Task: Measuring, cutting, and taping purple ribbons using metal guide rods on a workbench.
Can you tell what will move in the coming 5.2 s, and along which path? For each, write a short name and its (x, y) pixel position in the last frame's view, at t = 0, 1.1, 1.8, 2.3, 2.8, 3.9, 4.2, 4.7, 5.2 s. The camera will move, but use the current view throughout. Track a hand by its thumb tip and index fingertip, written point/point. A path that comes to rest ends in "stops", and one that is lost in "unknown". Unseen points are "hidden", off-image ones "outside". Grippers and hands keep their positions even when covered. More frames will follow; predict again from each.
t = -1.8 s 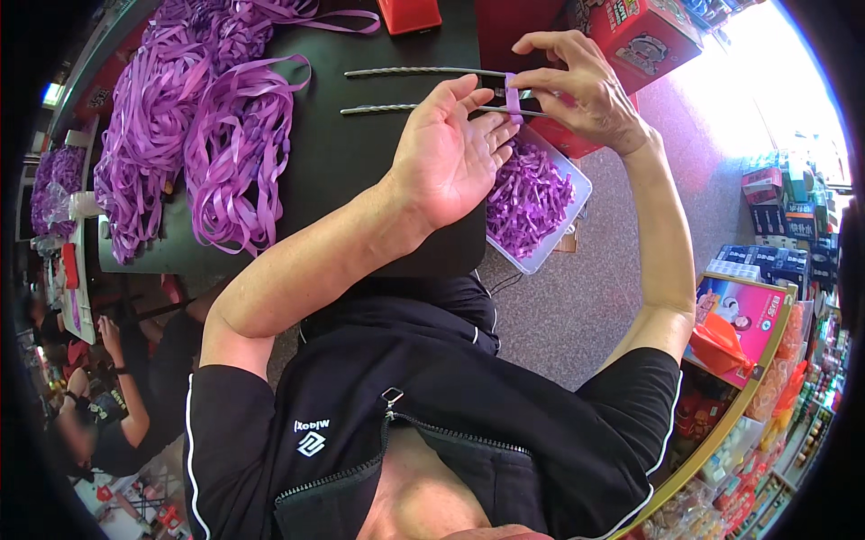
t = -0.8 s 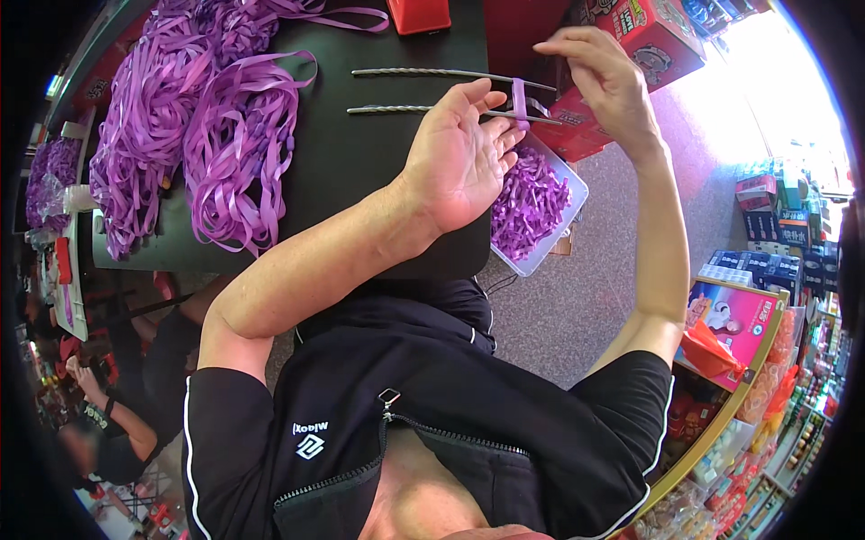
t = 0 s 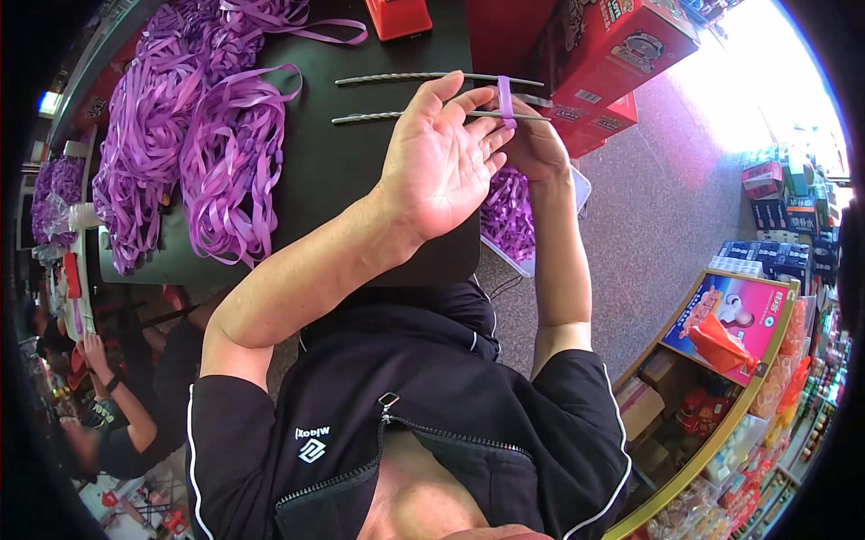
left hand: (448, 75)/(504, 92) (445, 74)/(500, 92) (448, 73)/(502, 93) (443, 74)/(498, 89) (446, 78)/(497, 89) (455, 75)/(492, 89) (462, 72)/(489, 89) (467, 71)/(502, 82) (470, 71)/(500, 81)
right hand: (512, 103)/(489, 97) (551, 94)/(530, 106) (547, 102)/(532, 107) (485, 103)/(470, 99) (482, 95)/(475, 98) (503, 91)/(538, 95) (532, 83)/(544, 91) (520, 88)/(547, 104) (537, 86)/(551, 90)

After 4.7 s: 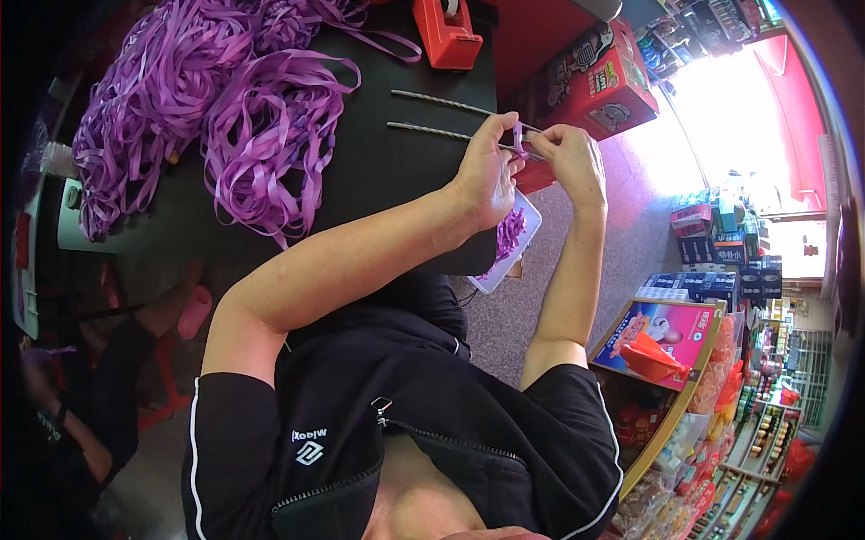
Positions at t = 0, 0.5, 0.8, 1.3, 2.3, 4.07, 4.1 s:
left hand: (514, 114)/(514, 125) (516, 115)/(512, 124) (519, 115)/(524, 123) (510, 116)/(513, 125) (512, 115)/(524, 124) (448, 234)/(485, 196) (439, 247)/(479, 211)
right hand: (531, 133)/(544, 148) (539, 133)/(545, 137) (535, 142)/(528, 147) (506, 141)/(498, 143) (523, 143)/(525, 147) (531, 172)/(535, 166) (543, 174)/(547, 168)

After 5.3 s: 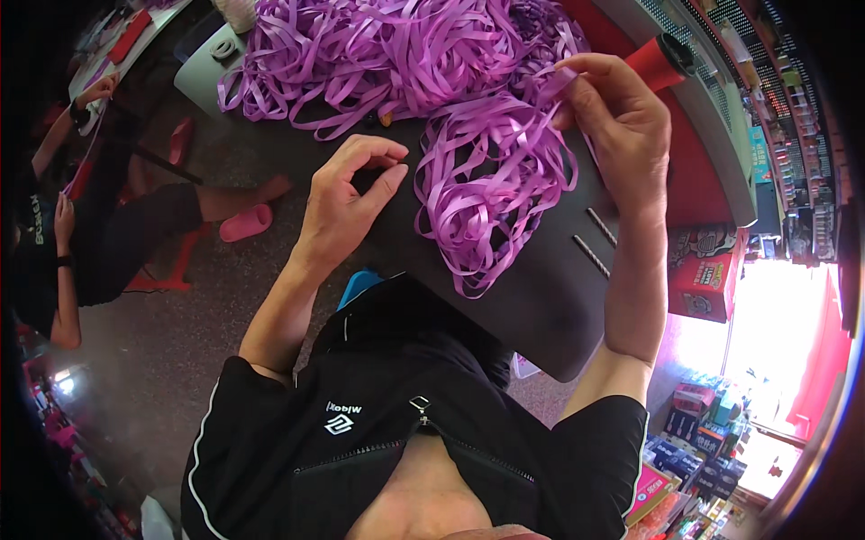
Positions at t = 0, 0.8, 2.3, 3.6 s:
purple ribbon: (554, 86) (722, 132) (655, 86) (692, 290)
left hand: (398, 173)/(401, 153) (582, 152)/(581, 146) unknown
right hand: (565, 79)/(557, 67) (825, 174)/(816, 148) (638, 177)/(637, 151) (772, 327)/(769, 323)

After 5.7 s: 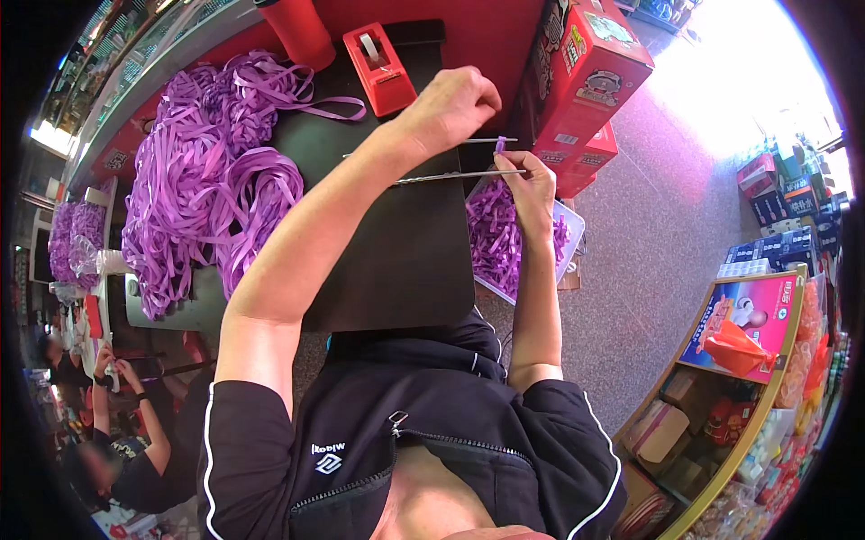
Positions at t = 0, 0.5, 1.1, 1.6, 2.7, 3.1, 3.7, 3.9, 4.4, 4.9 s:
purple ribbon: (501, 146) (487, 151) (487, 155) (496, 200) (489, 197) (490, 199) (487, 203) (486, 203) (489, 230) (493, 259)
left hand: (490, 112)/(494, 104) (483, 138)/(482, 133) (482, 137)/(481, 131) (481, 134)/(480, 128) (488, 140)/(491, 131) (495, 129)/(494, 128) (490, 136)/(488, 120) (488, 139)/(490, 125) stops
right hand: (497, 158)/(496, 156) (497, 156)/(490, 156) (485, 174)/(484, 170) (489, 265)/(491, 259) (494, 248)/(493, 240) (490, 249)/(492, 244) (482, 264)/(484, 257) (481, 270)/(483, 263) (491, 319)/(490, 311) (487, 358)/(492, 351)

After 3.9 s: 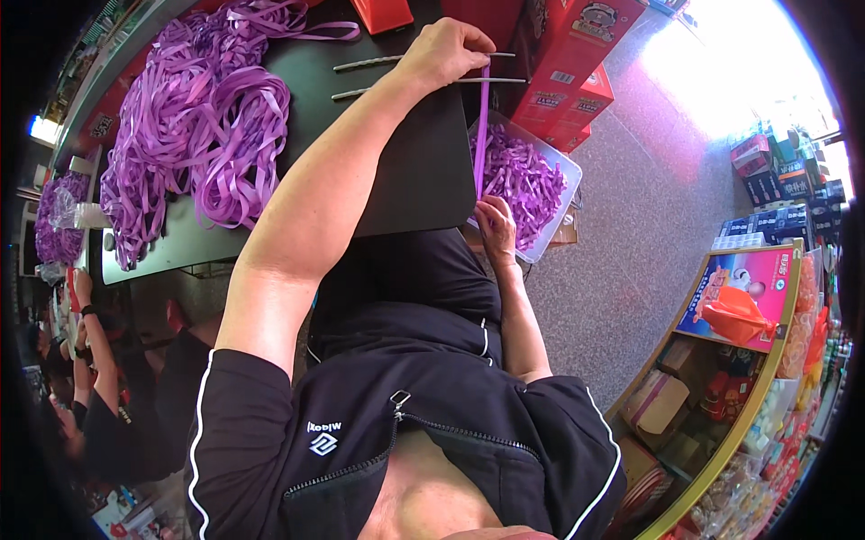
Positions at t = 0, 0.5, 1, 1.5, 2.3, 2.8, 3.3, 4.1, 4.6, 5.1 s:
purple ribbon: (482, 132) (487, 154) (493, 175) (487, 165) (522, 71) (487, 14) (487, 77) (500, 108) (492, 35) (485, 44)
left hand: (486, 58)/(487, 48) (485, 57)/(487, 48) (492, 55)/(491, 50) (487, 55)/(485, 49) (490, 53)/(490, 50) (473, 55)/(469, 28) (464, 54)/(476, 49) (474, 57)/(487, 47) (474, 54)/(475, 29) (480, 53)/(475, 38)
right hand: (476, 211)/(478, 204) (489, 257)/(488, 249) (488, 292)/(493, 281) (490, 274)/(498, 252) (655, 100)/(630, 38) outside (496, 80)/(487, 76) (558, 181)/(523, 154) outside (524, 6)/outside

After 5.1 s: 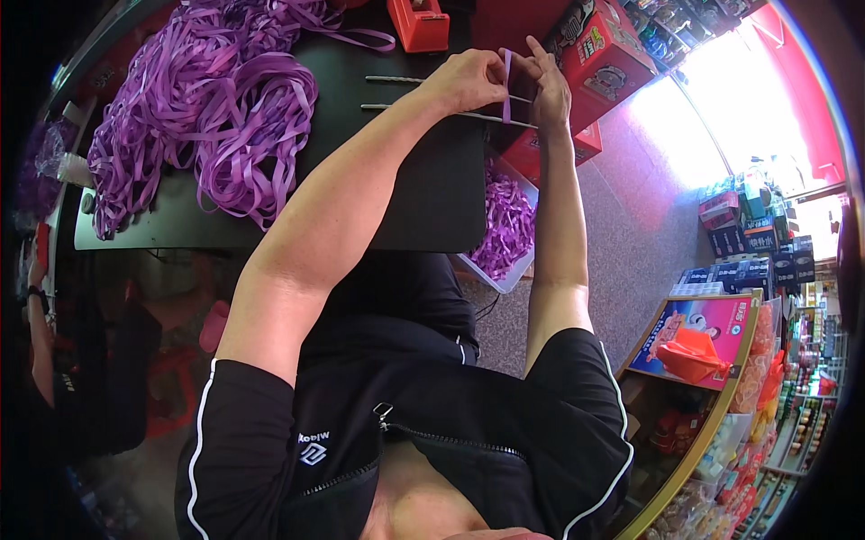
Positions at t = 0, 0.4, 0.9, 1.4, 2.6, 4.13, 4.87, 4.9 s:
left hand: (503, 94)/(501, 79) (514, 92)/(500, 86) (512, 90)/(507, 89) (513, 89)/(503, 87) (513, 89)/(503, 88) (496, 93)/(497, 72) (486, 95)/(499, 80) (485, 94)/(499, 80)
right hand: (550, 58)/(526, 42) (524, 54)/(522, 38) (524, 52)/(517, 44) (521, 55)/(512, 32) (523, 54)/(509, 46) (515, 47)/(510, 38) (510, 73)/(508, 67) (509, 75)/(506, 69)

